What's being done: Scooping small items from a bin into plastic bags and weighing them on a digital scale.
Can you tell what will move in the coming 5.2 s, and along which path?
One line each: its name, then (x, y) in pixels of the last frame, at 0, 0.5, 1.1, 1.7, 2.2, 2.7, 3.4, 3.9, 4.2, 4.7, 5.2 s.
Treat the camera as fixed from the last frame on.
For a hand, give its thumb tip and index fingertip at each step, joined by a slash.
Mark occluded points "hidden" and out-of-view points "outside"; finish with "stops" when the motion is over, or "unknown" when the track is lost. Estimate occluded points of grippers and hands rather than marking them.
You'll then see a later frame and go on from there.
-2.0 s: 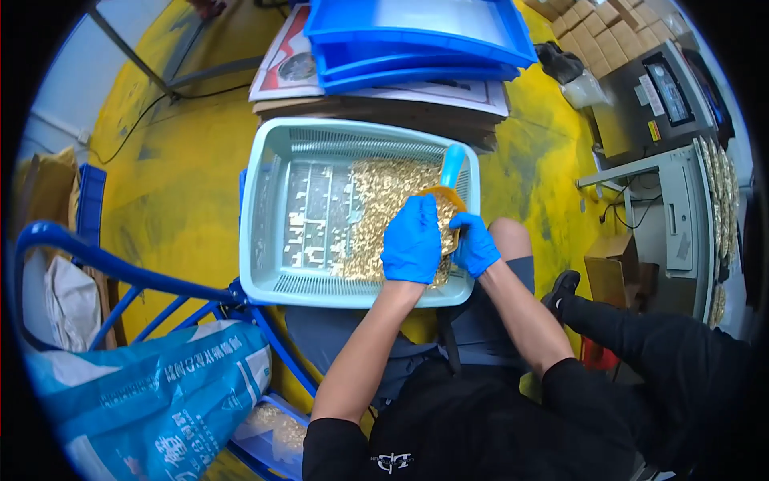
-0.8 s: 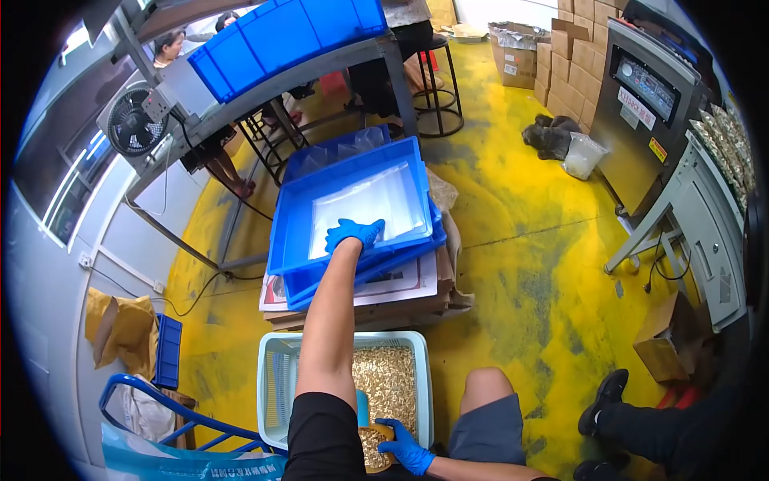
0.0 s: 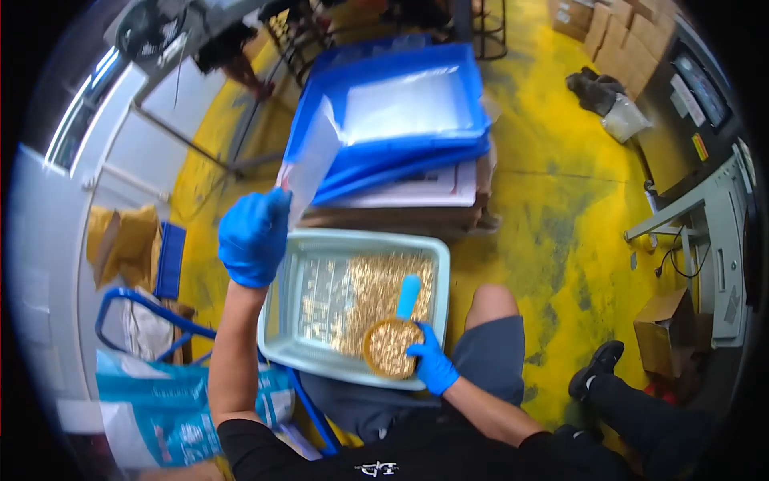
yellow scoop with blue handle: (394, 344) (409, 340) (405, 339) (413, 331) (402, 331) (407, 327) (388, 331) (390, 338) stops
clear plastic bag: (309, 160) (332, 298) (337, 295) (345, 312) (359, 315) (368, 313) (356, 308) (352, 308) (354, 307) stops
left hand: (285, 198)/(279, 204) (354, 334)/(353, 305) (341, 328)/(338, 322) (368, 318)/(369, 326) (373, 327)/(373, 322) (378, 330)/(378, 324) (360, 325)/(360, 325) (361, 331)/(364, 325) (359, 333)/(362, 327) (358, 336)/(363, 330) (350, 341)/(350, 331)
right hand: (408, 351)/(408, 323) (421, 349)/(417, 320) (420, 347)/(413, 322) (427, 338)/(418, 313) (418, 331)/(405, 316) (425, 325)/(411, 309) (401, 330)/(395, 314) (398, 323)/(392, 314) (401, 325)/(394, 320) (395, 333)/(384, 324) (397, 328)/(391, 321)

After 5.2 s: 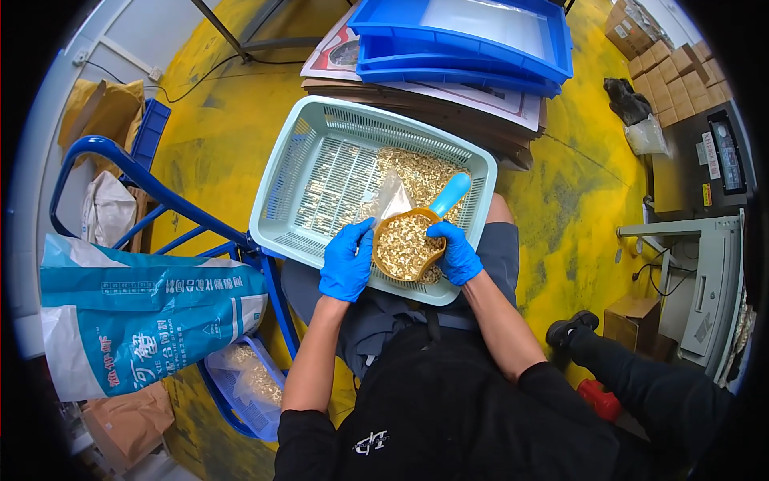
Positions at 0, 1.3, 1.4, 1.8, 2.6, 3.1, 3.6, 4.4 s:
yellow scoop with blue handle: (410, 240) (429, 217) (430, 216) (438, 220) (424, 217) (417, 207) (411, 212) (410, 221)
left hand: (372, 235)/(373, 224) (385, 221)/(379, 231) (387, 221)/(385, 230) (396, 226)/(395, 236) (398, 229)/(398, 236) (406, 220)/(406, 230) (411, 223)/(416, 231) (414, 228)/(419, 238)
right hand: (430, 230)/(419, 223) (410, 187)/(419, 193) (412, 185)/(423, 191) (413, 181)/(426, 183) (402, 179)/(422, 181) (385, 175)/(410, 171) (384, 180)/(410, 176) (391, 188)/(414, 181)

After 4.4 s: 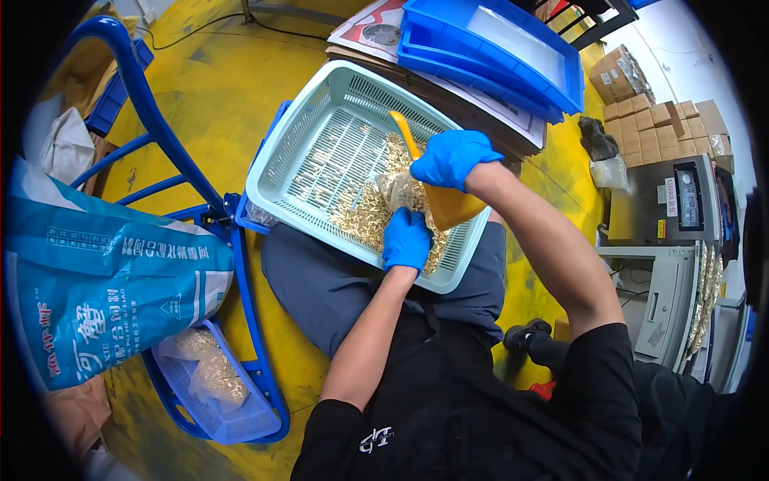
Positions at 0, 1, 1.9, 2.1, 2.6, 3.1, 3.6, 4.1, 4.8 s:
yellow scoop with blue handle: (448, 198) (441, 154) (444, 161) stops
clear plastic bag: (402, 192) (402, 193) (408, 192) (390, 204) (393, 203) (384, 196) (370, 200) (364, 200) (377, 195)
left hand: (416, 214)/(418, 225) (416, 218)/(412, 226) (379, 185)/(372, 202) (363, 193)/(347, 204) (371, 180)/(354, 197) (352, 179)/(350, 203) (422, 255)/(408, 229) (428, 258)/(423, 235) (386, 243)/(383, 249)
right hand: (421, 166)/(437, 166) (465, 132)/(467, 128) (435, 200)/(438, 207) (416, 210)/(421, 226) (410, 222)/(415, 227) (405, 218)/(405, 238) (404, 208)/(408, 211) (396, 219)/(392, 188) (393, 217)/(393, 171)

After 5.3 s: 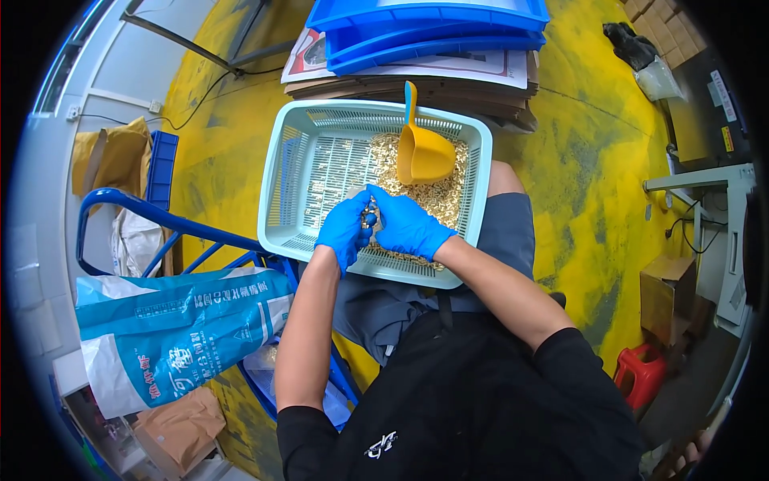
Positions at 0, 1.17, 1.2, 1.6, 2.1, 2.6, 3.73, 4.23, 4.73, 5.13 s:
clear plastic bag: (370, 214) (352, 215) (351, 216) (362, 212) (364, 208) (372, 228) (273, 425) (336, 399) (326, 393) hidden
left hand: (367, 190)/(371, 203) (343, 214)/(318, 208) (344, 213)/(317, 208) (336, 216)/(329, 233) (351, 207)/(351, 228) (376, 214)/(368, 225) (273, 431)/(279, 431) (328, 406)/(335, 409) (299, 424)/(308, 418) (281, 350)/(292, 363)
right hand: (379, 232)/(368, 190) (368, 235)/(366, 192) (369, 234)/(367, 192) (372, 210)/(390, 186) (368, 233)/(377, 231) (378, 248)/(372, 241) (450, 182)/(448, 181) (446, 187)/(444, 186) (456, 171)/(455, 167) (417, 150)/(444, 122)

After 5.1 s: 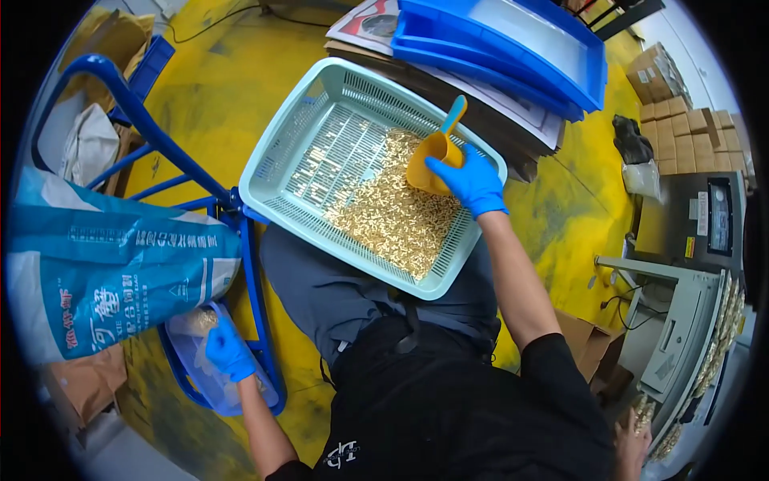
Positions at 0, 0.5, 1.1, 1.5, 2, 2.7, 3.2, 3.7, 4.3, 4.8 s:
yellow scoop with blue handle: (434, 162) (468, 210) (471, 203) (488, 235) (516, 213) (490, 173) (446, 172) (428, 210) (410, 226) (416, 220)
left hand: (221, 320)/(230, 337) (397, 171)/(377, 141) (424, 231)/(424, 203) (421, 158)/(394, 135) (447, 223)/(449, 208) (449, 209)/(446, 201) (367, 223)/(364, 190) (368, 236)/(357, 195) (385, 242)/(373, 207) (397, 233)/(402, 211)
right hand: (439, 161)/(467, 145) (480, 218)/(503, 184) (476, 215)/(508, 194) (499, 245)/(523, 221) (521, 227)/(548, 212) (478, 199)/(515, 165) (445, 193)/(447, 155) (430, 230)/(438, 189) (403, 239)/(429, 209) (426, 219)/(430, 206)

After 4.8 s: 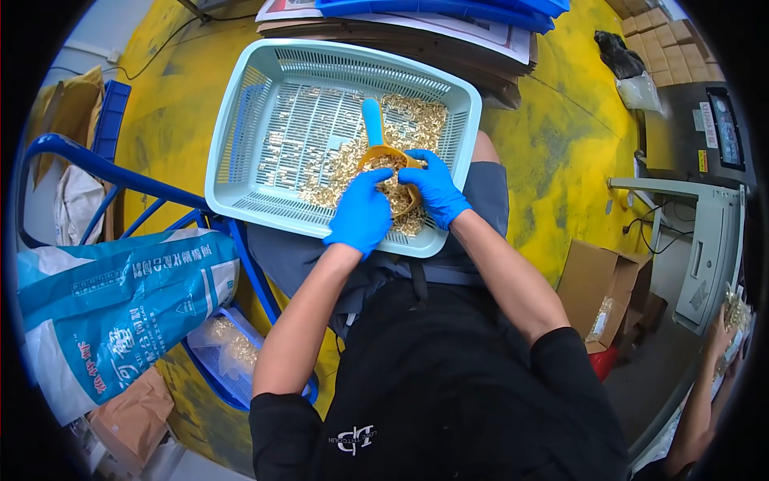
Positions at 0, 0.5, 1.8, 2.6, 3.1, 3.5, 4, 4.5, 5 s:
yellow scoop with blue handle: (388, 174) (399, 152) (387, 162) (381, 156) (361, 167) (355, 169) (359, 173) (389, 161) (403, 173)
clear plastic bag: hidden hidden hidden hidden hidden outside outside (296, 109) (312, 129)
left hand: (372, 193)/(373, 169) (395, 199)/(377, 167) (356, 150)/(350, 156) (327, 117)/(326, 110) outside outside outside (290, 133)/(299, 119) (348, 163)/(346, 125)
right hand: (398, 171)/(403, 156) (424, 152)/(411, 127) (407, 163)/(403, 143) (399, 159)/(394, 140) (374, 166)/(381, 147) (364, 168)/(373, 149) (372, 172)/(378, 152) (410, 169)/(400, 140) (422, 180)/(411, 160)

